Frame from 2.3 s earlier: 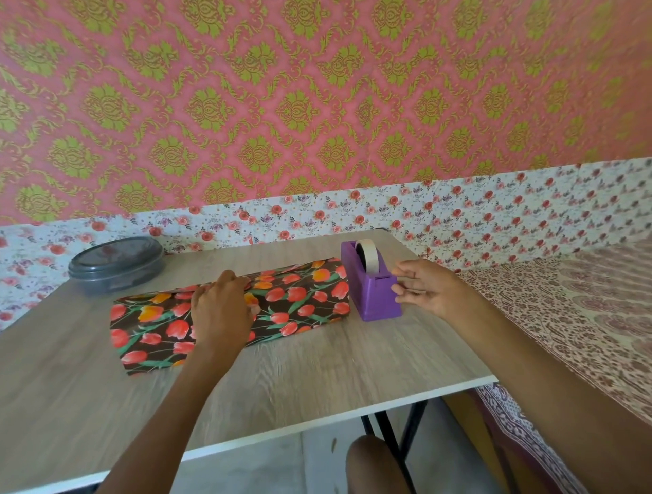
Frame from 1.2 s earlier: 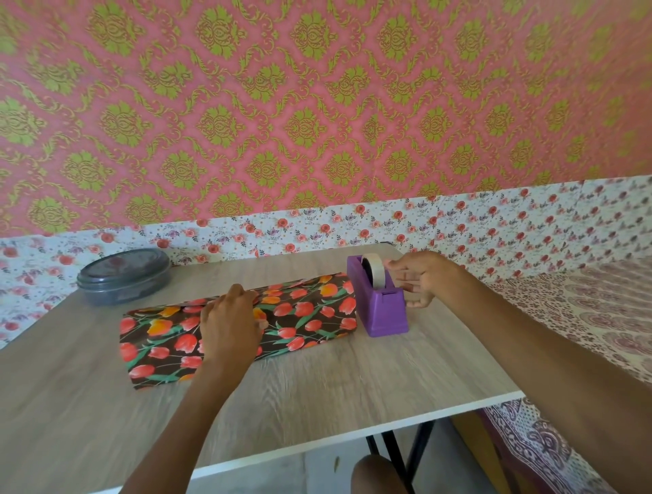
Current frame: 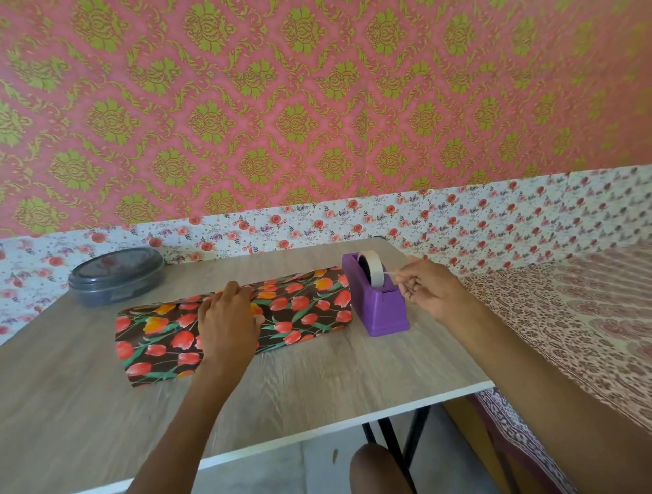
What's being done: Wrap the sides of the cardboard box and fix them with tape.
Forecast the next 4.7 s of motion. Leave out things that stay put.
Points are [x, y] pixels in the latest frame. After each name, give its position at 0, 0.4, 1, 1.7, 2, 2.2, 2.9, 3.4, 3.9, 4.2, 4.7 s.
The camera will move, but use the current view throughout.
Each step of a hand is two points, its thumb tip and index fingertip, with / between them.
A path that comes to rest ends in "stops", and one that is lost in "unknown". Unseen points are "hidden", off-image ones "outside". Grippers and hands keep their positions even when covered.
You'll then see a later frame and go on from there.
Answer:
left hand: [257, 312]/[250, 289] [256, 317]/[249, 293] [258, 316]/[250, 292] [256, 318]/[248, 295] [254, 315]/[246, 290] [259, 317]/[242, 266] [263, 313]/[213, 257] [261, 315]/[213, 258] [261, 314]/[211, 260] stops
right hand: [396, 278]/[401, 263] [396, 293]/[399, 277] [392, 308]/[396, 307] [390, 313]/[395, 312] [370, 307]/[367, 305] [337, 273]/[335, 271] [233, 272]/[236, 246] [233, 284]/[239, 254] [235, 282]/[241, 254] [234, 287]/[240, 258] [237, 289]/[248, 265]

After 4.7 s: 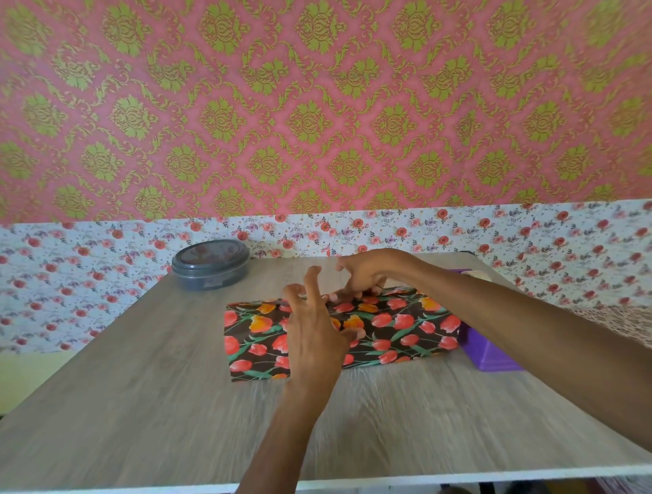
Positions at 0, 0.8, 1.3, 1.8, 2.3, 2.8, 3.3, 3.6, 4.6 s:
purple tape dispenser: [486, 327] [486, 327] [486, 327] [486, 327] [486, 327] [486, 327] [493, 324] [501, 324] [500, 325]
left hand: [360, 329]/[319, 269] [363, 326]/[336, 309] [363, 328]/[336, 307] [365, 325]/[341, 298] [359, 330]/[345, 313] [466, 331]/[468, 315] [492, 333]/[485, 314] [490, 336]/[487, 322] [497, 337]/[488, 322]
right hand: [332, 296]/[340, 271] [345, 289]/[373, 291] [354, 293]/[370, 299] [356, 285]/[368, 293] [429, 288]/[418, 289] [511, 307]/[515, 327] [504, 304]/[514, 304] [521, 319]/[534, 323] [516, 354]/[527, 361]

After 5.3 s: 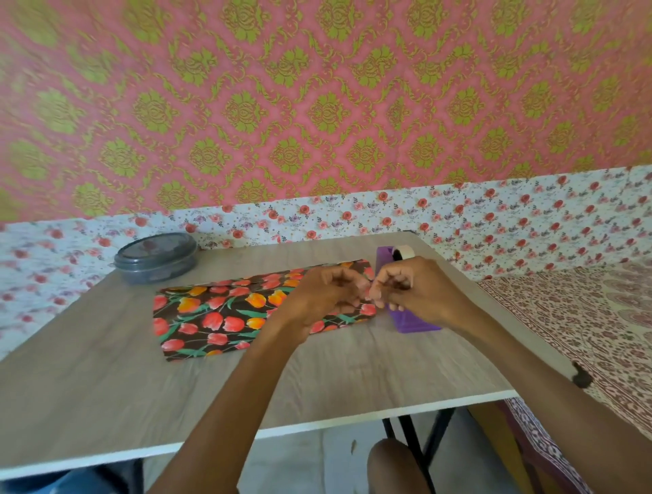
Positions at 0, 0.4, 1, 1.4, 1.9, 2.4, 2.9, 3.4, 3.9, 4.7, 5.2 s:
left hand: [363, 287]/[366, 286] [318, 254]/[322, 258] [307, 250]/[303, 229] [317, 288]/[305, 266] [315, 292]/[276, 240] [312, 289]/[270, 231] [309, 293]/[277, 240] [307, 289]/[305, 265] [294, 293]/[284, 255] [313, 300]/[301, 267] [406, 297]/[399, 289]
right hand: [370, 295]/[373, 298] [365, 257]/[354, 254] [342, 250]/[340, 245] [333, 248]/[336, 251] [305, 263]/[319, 262] [306, 265]/[320, 264] [306, 265]/[336, 254] [331, 276]/[320, 276] [298, 294]/[301, 272] [335, 273]/[343, 283] [424, 271]/[430, 289]

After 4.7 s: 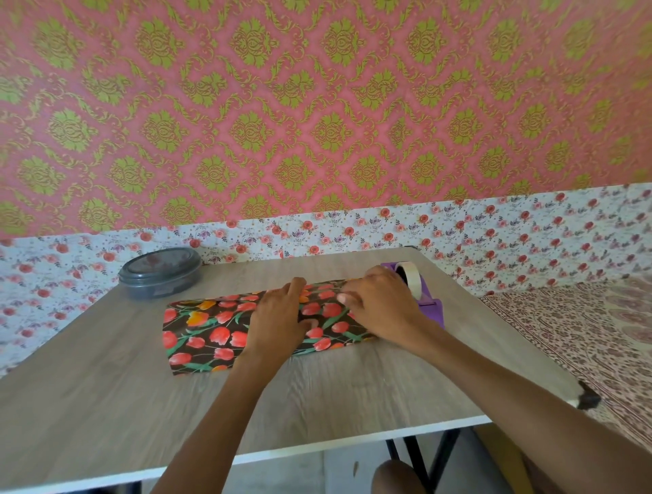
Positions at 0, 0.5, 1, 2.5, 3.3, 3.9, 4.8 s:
left hand: [318, 316]/[305, 284] [410, 314]/[403, 305] [413, 316]/[409, 309] [340, 299]/[348, 305] [212, 282]/[217, 285] [187, 269]/[177, 236] [240, 326]/[198, 270]
right hand: [339, 289]/[347, 299] [428, 288]/[434, 305] [429, 296]/[433, 304] [360, 315]/[358, 322] [265, 268]/[259, 268] [233, 259]/[235, 254] [236, 291]/[244, 294]

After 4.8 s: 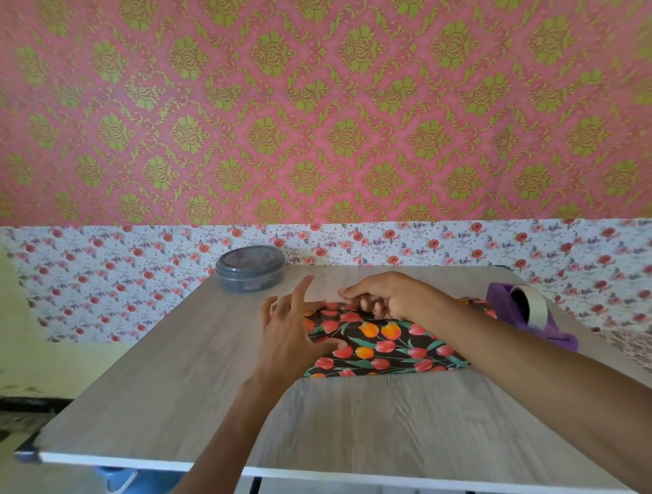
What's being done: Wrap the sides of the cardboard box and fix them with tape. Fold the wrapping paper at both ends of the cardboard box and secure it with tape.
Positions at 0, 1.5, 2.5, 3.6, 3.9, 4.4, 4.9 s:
box wrapped in tulip-print paper: [387, 338] [386, 342] [390, 341] [387, 341] [391, 340] [374, 263] [394, 263]
left hand: [347, 336]/[309, 274] [345, 334]/[334, 305] [343, 332]/[321, 302] [338, 330]/[319, 300] [335, 324]/[306, 293] [367, 257]/[329, 252] [390, 261]/[356, 248]
right hand: [340, 299]/[349, 303] [356, 309]/[371, 305] [324, 297]/[364, 308] [349, 329]/[353, 292] [363, 346]/[353, 292] [356, 294]/[390, 255] [410, 246]/[413, 264]

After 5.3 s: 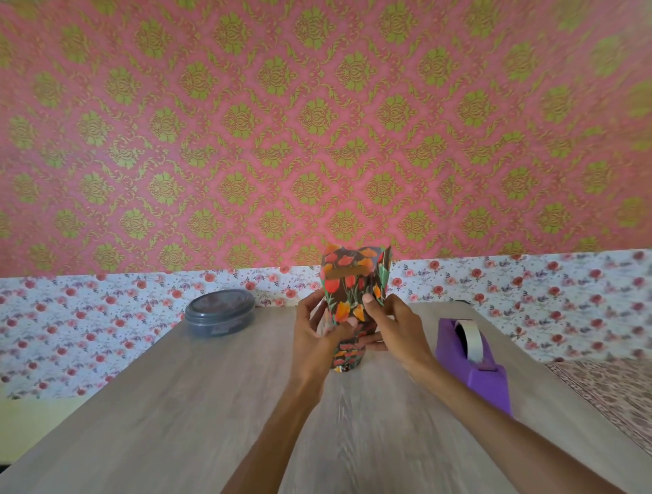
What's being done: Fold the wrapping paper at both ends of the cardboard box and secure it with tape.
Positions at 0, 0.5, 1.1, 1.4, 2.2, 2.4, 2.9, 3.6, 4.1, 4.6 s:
box wrapped in tulip-print paper: [351, 304] [355, 314] [363, 320] [365, 322] [375, 336] [377, 336] [381, 349] [379, 352] stops
left hand: [357, 322]/[328, 294] [358, 318]/[330, 308] [373, 339]/[335, 316] [366, 335]/[337, 321] [376, 344]/[350, 319] [381, 346]/[358, 317] [387, 362]/[346, 329] [391, 366]/[345, 333] stops
right hand: [362, 295]/[374, 315] [360, 306]/[373, 331] [368, 313]/[376, 328] [369, 314]/[377, 328] [381, 321]/[381, 317] [417, 351]/[416, 327] [490, 363]/[489, 373] [485, 371]/[479, 367] [486, 348]/[487, 350] [498, 365]/[502, 364]

